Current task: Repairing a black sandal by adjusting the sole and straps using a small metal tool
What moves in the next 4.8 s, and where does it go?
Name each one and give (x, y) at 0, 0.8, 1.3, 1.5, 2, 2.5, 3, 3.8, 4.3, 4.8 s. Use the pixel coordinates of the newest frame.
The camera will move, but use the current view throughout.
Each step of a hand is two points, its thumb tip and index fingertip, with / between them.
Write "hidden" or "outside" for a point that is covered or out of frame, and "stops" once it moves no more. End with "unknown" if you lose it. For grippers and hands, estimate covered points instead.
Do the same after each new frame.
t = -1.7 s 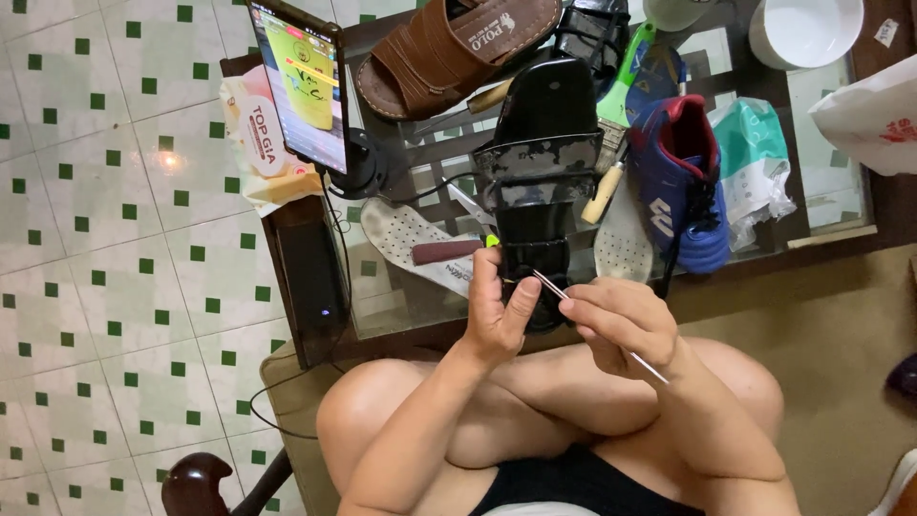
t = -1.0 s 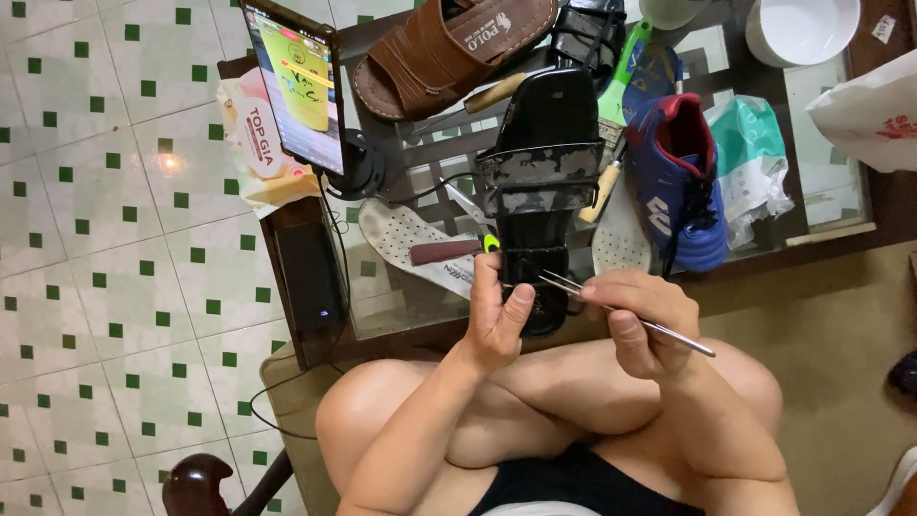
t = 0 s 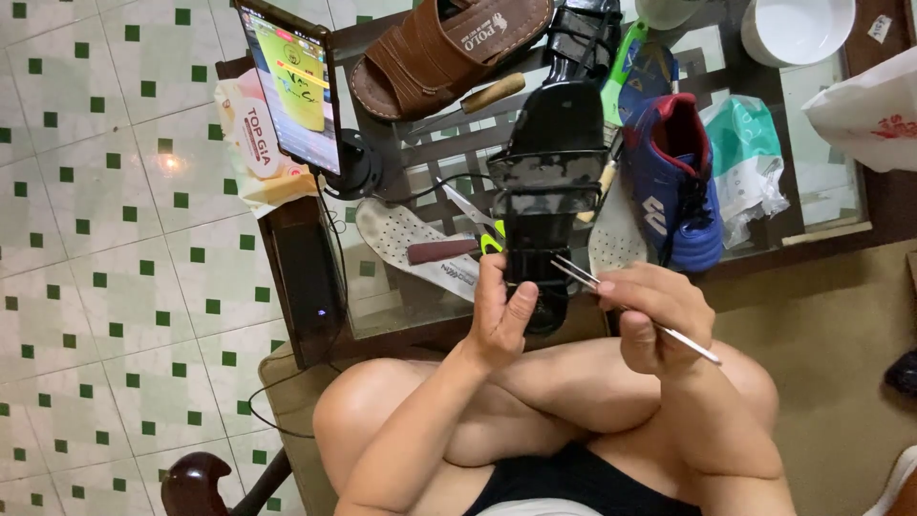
black strappy sandal: (550, 204) (566, 212) (539, 205) (524, 200) (515, 198) (553, 211) (529, 206) (533, 206) (600, 245) (554, 214)
metal tweezers: (636, 310) (604, 288) (666, 296) (698, 291) (609, 306) (628, 293) (629, 303) (619, 311) (669, 290) (634, 301)
thin black strap cord: (447, 181) (446, 189) (566, 236) (543, 214) (541, 217) (571, 235) (556, 209) (560, 218) (580, 227) (512, 159)
left hand: (531, 286)/(528, 281) (545, 292)/(539, 284) (540, 281)/(536, 268) (516, 278)/(515, 252) (524, 280)/(517, 258) (547, 290)/(540, 277) (528, 287)/(528, 279) (532, 288)/(532, 278) (576, 315)/(573, 301) (536, 281)/(537, 279)
right hand: (636, 324)/(592, 289) (604, 321)/(586, 291) (664, 302)/(626, 274) (692, 294)/(669, 258) (611, 312)/(571, 286) (611, 329)/(604, 291) (632, 310)/(595, 286) (581, 299)/(564, 292) (631, 276)/(623, 249) (609, 291)/(577, 279)

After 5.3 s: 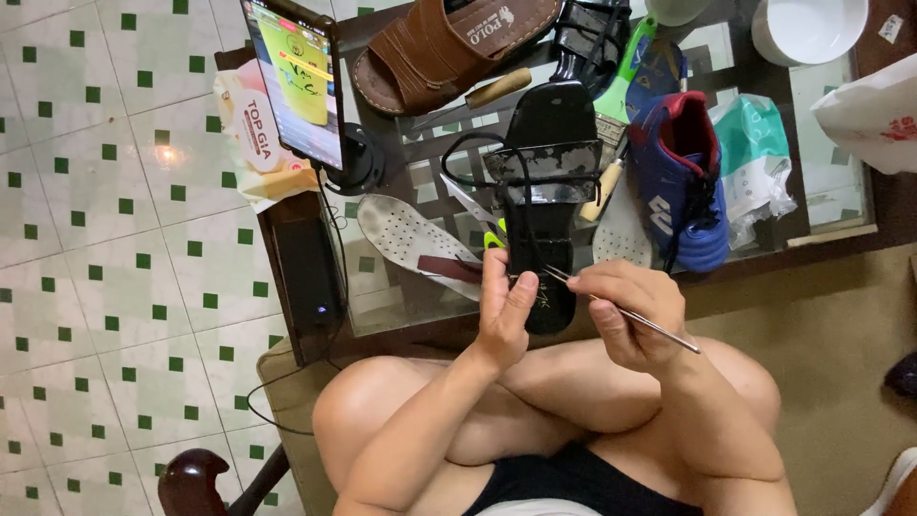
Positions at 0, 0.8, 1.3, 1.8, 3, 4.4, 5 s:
black strappy sandal: (546, 205) (576, 216) (565, 214) (528, 199) (569, 215) (560, 210) (605, 172)
metal tweezers: (622, 308) (747, 259) (830, 225) (640, 294) (751, 255) (590, 248) (629, 206)
thin black strap cord: (502, 145) (657, 227) (531, 122) (483, 111) (709, 156) (504, 165) (541, 313)
left hand: (530, 278)/(528, 261) (551, 290)/(548, 272) (536, 278)/(537, 265) (526, 268)/(522, 264) (546, 293)/(541, 274) (522, 253)/(518, 261) (539, 377)/(529, 371)
right hand: (601, 304)/(570, 285) (741, 247)/(743, 230) (805, 191)/(799, 177) (611, 278)/(586, 274) (740, 238)/(716, 218) (569, 259)/(568, 270) (596, 214)/(601, 226)

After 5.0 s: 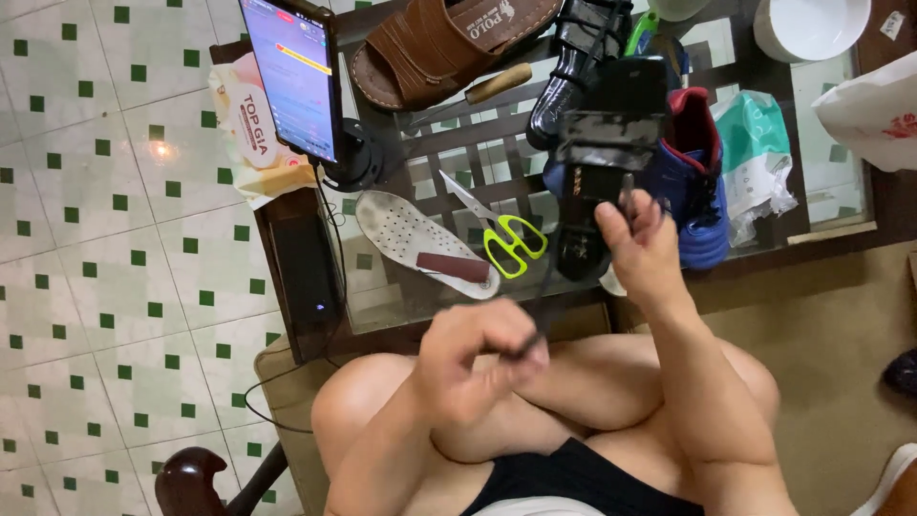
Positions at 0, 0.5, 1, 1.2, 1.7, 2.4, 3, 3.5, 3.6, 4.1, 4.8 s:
black strappy sandal: (606, 165) (669, 128) (653, 136) (640, 154) (622, 157) (638, 153) (617, 160) (581, 156) (575, 154) (580, 154) (587, 155)
metal tweezers: (630, 199) (683, 169) (671, 188) (654, 212) (639, 225) (660, 207) (651, 202) (663, 195) (662, 206) (607, 247) (577, 286)
thin black strap cord: (545, 305) (530, 382) (463, 391) (463, 391) (540, 333) (530, 335) (522, 337) (523, 330) (525, 331) (530, 330) (518, 334)
left hand: (544, 370)/(533, 365) outside outside/(463, 502) (521, 277)/(518, 289) (549, 257)/(550, 281) (557, 276)/(549, 296) (564, 269)/(575, 228) (553, 263)/(561, 225) (548, 262)/(556, 226) (551, 273)/(540, 235) (554, 283)/(545, 243)
right hand: (597, 207)/(602, 219) (652, 175)/(647, 189) (632, 204)/(628, 204) (616, 229)/(629, 248) (607, 229)/(625, 253) (627, 219)/(619, 223) (622, 218)/(616, 218) (639, 205)/(620, 194) (624, 213)/(621, 191) (569, 240)/(568, 238) (579, 239)/(569, 237)

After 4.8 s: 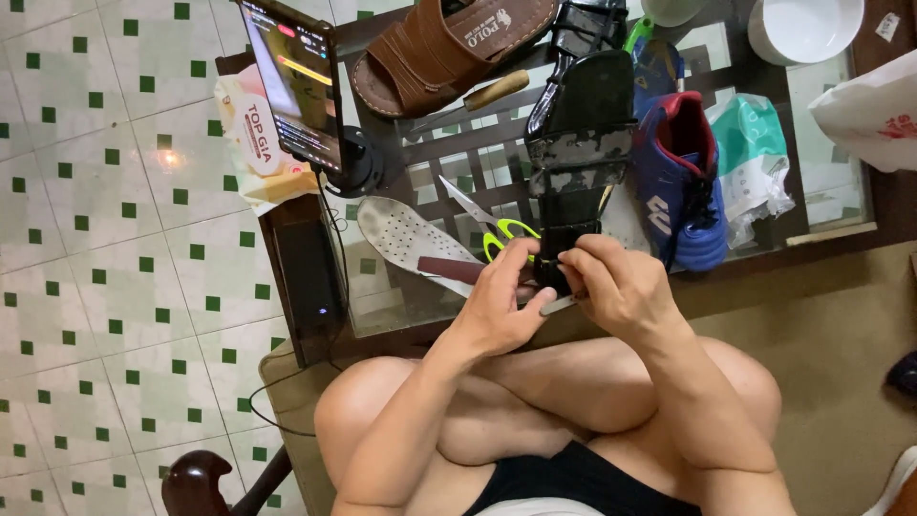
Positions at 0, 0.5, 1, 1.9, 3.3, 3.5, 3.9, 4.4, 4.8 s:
black strappy sandal: (579, 172) (568, 178) (570, 183) (584, 186) (552, 197) (545, 196) (546, 191) (538, 180) (561, 189)
metal tweezers: (570, 300) (563, 308) (564, 313) (565, 317) hidden (702, 418) (631, 283) (622, 280) (606, 294)
thin black strap cord: (513, 348) (521, 343) (520, 348) (521, 347) (545, 372) (530, 368) (535, 351) (531, 337) (523, 340)
left hand: (550, 296)/(541, 257) (517, 252)/(534, 266) (542, 277)/(542, 267) (542, 274)/(543, 268) (550, 283)/(539, 283) (539, 285)/(529, 280) (543, 272)/(532, 269) (540, 264)/(527, 262) (543, 277)/(536, 267)
right hand: (572, 253)/(562, 252) (575, 278)/(557, 255) (567, 278)/(556, 263) (579, 272)/(557, 268) outside (800, 474)/(655, 386) (604, 287)/(600, 268) (601, 281)/(585, 271) (587, 286)/(564, 283)

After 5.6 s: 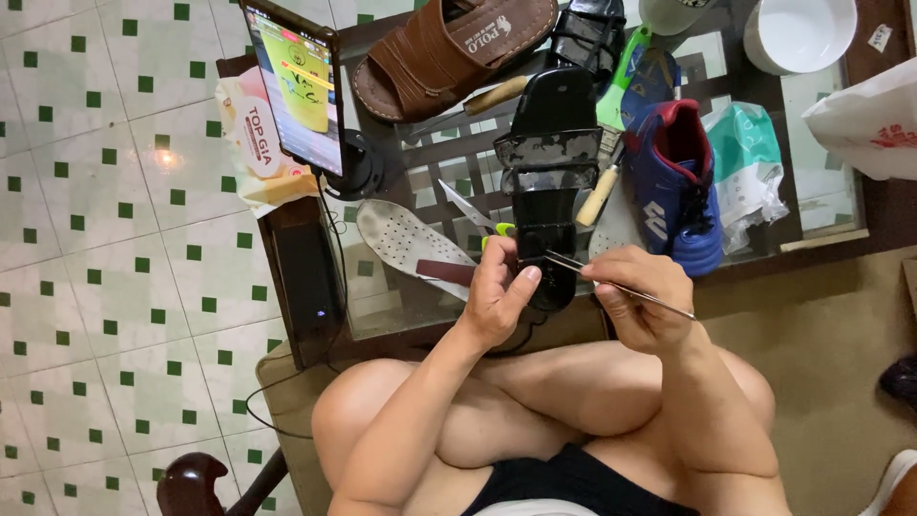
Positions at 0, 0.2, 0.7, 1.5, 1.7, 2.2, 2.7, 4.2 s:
black strappy sandal: (549, 186) (551, 186) (568, 196) (551, 189) (595, 212) (554, 192) (548, 188) (560, 198)
metal tweezers: (619, 285) (614, 294) (654, 287) (621, 289) (631, 284) (661, 286) (611, 287) (625, 289)
thin black strap cord: (527, 335) (529, 335) (538, 326) (536, 329) (578, 297) (573, 260) (574, 210) (556, 172)
left hand: (534, 265)/(528, 261) (541, 269)/(531, 263) (546, 277)/(541, 270) (543, 271)/(534, 265) (559, 295)/(552, 283) (535, 268)/(532, 259) stops
right hand: (599, 284)/(582, 273) (591, 282)/(574, 279) (627, 283)/(609, 270) (601, 283)/(581, 271) (612, 284)/(597, 270) (639, 281)/(620, 263) (596, 284)/(575, 268) (615, 283)/(591, 276)

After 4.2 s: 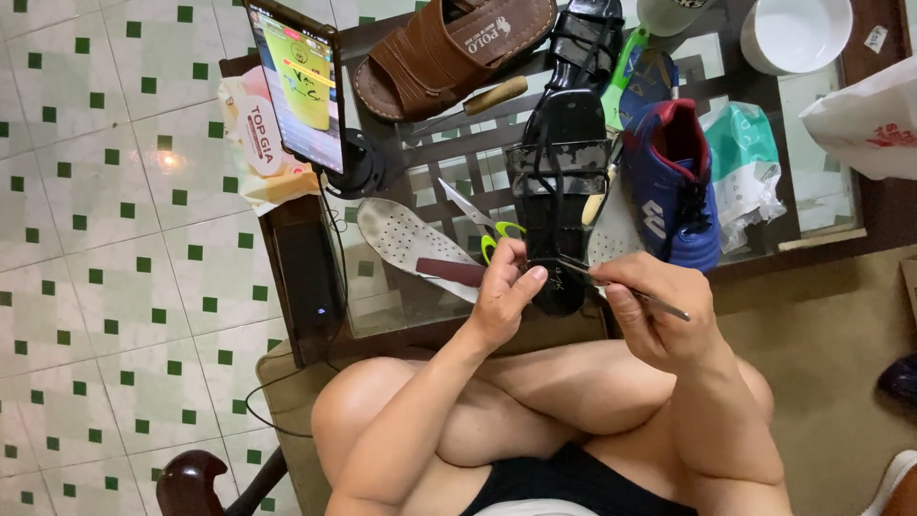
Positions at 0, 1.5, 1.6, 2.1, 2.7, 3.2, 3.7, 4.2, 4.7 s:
black strappy sandal: (559, 198) (545, 191) (544, 191) (546, 190) (537, 184) (568, 198) (574, 200) (557, 194) (535, 210)
metal tweezers: (623, 288) (622, 275) (621, 275) (643, 281) (743, 248) (621, 234) (635, 236) (602, 299) (607, 320)
thin black strap cord: (555, 172) (561, 166) (571, 172) (583, 181) (621, 217) (626, 165) (626, 166) (614, 244) (602, 246)
left hand: (541, 268)/(537, 260) (534, 265)/(525, 262) (534, 267)/(526, 263) (536, 264)/(530, 261) (526, 269)/(521, 254) (549, 281)/(539, 271) (554, 288)/(541, 273) (547, 277)/(538, 258) (537, 301)/(553, 233)
right hand: (613, 282)/(589, 275) (618, 273)/(593, 264) (615, 272)/(591, 265) (625, 266)/(606, 259) (750, 232)/(719, 234) (585, 241)/(586, 235) (598, 230)/(595, 252) (562, 293)/(555, 297) (574, 320)/(566, 329)

